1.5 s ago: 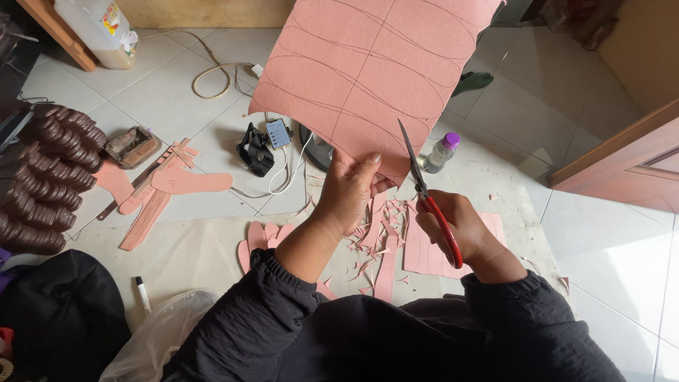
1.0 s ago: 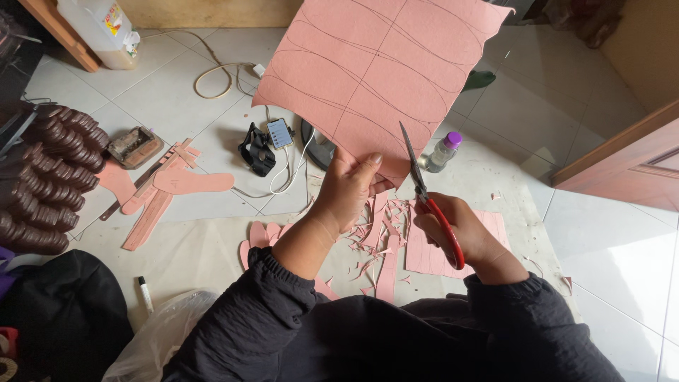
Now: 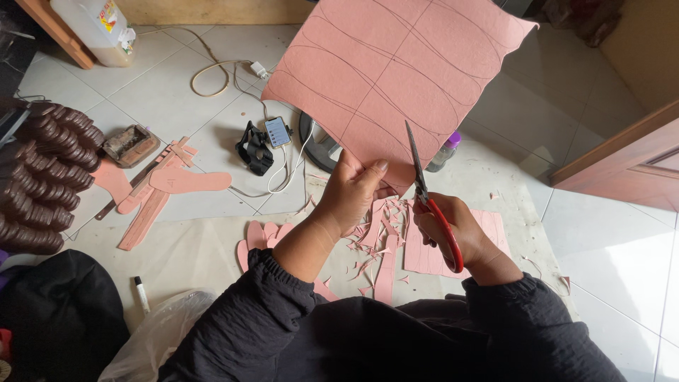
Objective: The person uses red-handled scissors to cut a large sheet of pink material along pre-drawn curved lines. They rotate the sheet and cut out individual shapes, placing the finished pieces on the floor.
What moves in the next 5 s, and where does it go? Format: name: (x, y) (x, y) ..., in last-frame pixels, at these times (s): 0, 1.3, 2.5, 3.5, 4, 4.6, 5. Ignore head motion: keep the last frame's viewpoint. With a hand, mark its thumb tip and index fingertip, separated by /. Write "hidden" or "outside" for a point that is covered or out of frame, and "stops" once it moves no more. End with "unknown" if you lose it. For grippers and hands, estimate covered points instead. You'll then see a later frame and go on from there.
red-handled scissors: (423, 195) (413, 199) (395, 200) stops
large pink sheet with drawn curved outlines: (390, 70) (398, 75) (393, 75) (420, 89) (418, 86) (413, 80) (407, 79)
left hand: (383, 162)/(378, 153) (374, 166)/(375, 154) (360, 144)/(365, 148) (369, 148)/(356, 151) (365, 143)/(355, 148) (364, 146)/(356, 150) (361, 145)/(354, 153)
right hand: (419, 216)/(418, 222) (411, 219)/(412, 231) (388, 222)/(388, 228) (387, 221)/(369, 229) (383, 222)/(377, 230) (384, 215)/(382, 235) (385, 220)/(388, 236)

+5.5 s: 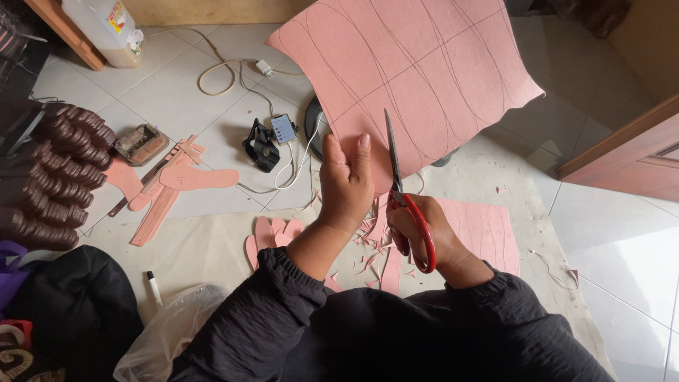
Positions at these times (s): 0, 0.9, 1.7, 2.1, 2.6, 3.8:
large pink sheet with drawn curved outlines: (407, 71) (409, 80) (427, 83) (426, 83) (429, 71) (441, 69)
right hand: (393, 215)/(396, 227) (396, 204)/(384, 224) (401, 206)/(380, 221) (396, 203)/(383, 213) (401, 207)/(389, 221) (406, 213)/(403, 223)

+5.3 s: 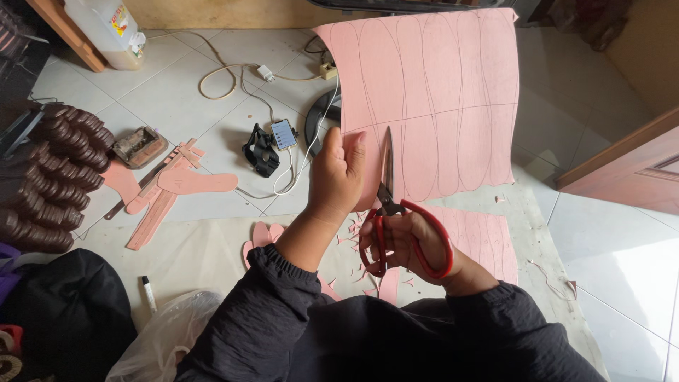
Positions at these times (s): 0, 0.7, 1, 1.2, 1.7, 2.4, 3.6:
large pink sheet with drawn curved outlines: (426, 108) (425, 107) (430, 111) (425, 108) (397, 100) (414, 101) (437, 104)
left hand: (363, 138)/(354, 144) (361, 140)/(349, 144) (357, 136)/(348, 145) (354, 133)/(352, 142) (340, 134)/(337, 141) (346, 132)/(340, 141) (367, 145)/(359, 156)
right hand: (393, 216)/(366, 237) (392, 219)/(368, 237) (390, 229)/(373, 238) (394, 227)/(374, 235) (399, 224)/(378, 246) (407, 207)/(387, 237) (407, 209)/(400, 242)

